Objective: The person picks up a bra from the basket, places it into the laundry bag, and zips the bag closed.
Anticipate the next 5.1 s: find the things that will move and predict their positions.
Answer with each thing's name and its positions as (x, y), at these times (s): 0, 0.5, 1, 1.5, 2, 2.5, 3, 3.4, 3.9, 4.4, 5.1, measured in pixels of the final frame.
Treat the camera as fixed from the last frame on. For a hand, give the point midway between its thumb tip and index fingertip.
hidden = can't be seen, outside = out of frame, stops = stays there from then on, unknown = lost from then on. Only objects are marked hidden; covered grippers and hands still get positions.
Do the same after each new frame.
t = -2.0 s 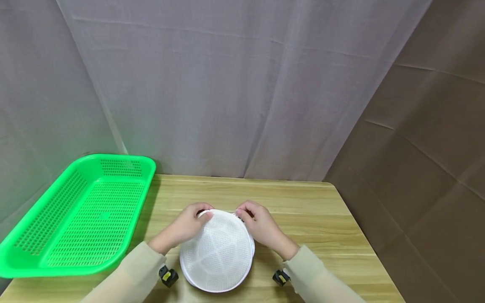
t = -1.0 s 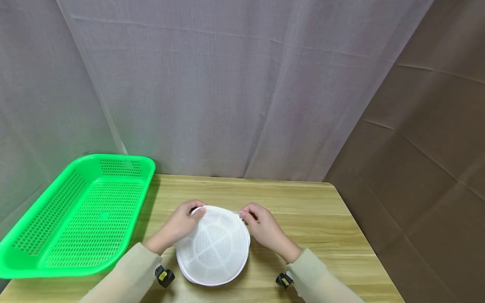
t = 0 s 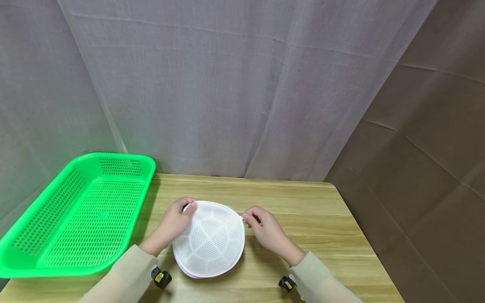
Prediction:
left hand: (205, 203) (202, 199) (218, 204) (218, 206) (214, 205) (213, 204) (210, 204) (208, 202) (207, 202) (207, 203) (203, 200)

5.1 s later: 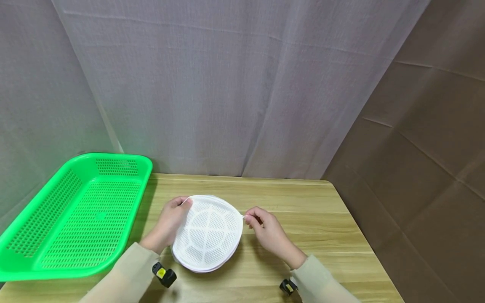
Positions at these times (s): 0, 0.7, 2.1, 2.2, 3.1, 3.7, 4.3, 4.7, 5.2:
white mesh laundry bag: (207, 233) (208, 228) (207, 242) (206, 241) (205, 240) (204, 238) (206, 233) (213, 230) (216, 232)
left hand: (201, 199) (200, 198) (214, 203) (214, 202) (208, 201) (203, 199) (199, 196) (206, 194) (218, 199)

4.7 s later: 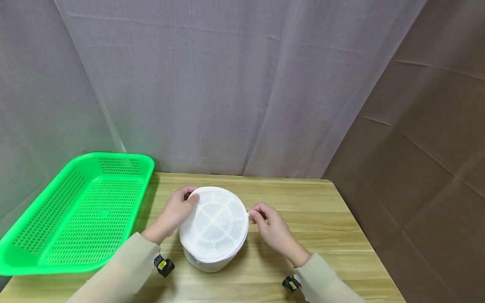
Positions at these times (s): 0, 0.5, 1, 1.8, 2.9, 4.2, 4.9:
white mesh laundry bag: (214, 228) (217, 229) (220, 238) (217, 241) (215, 237) (215, 245) (211, 243)
left hand: (207, 193) (219, 197) (230, 205) (224, 211) (221, 205) (231, 210) (222, 206)
right hand: (258, 213) (257, 209) (253, 209) (252, 212) (252, 214) (247, 216) (247, 216)

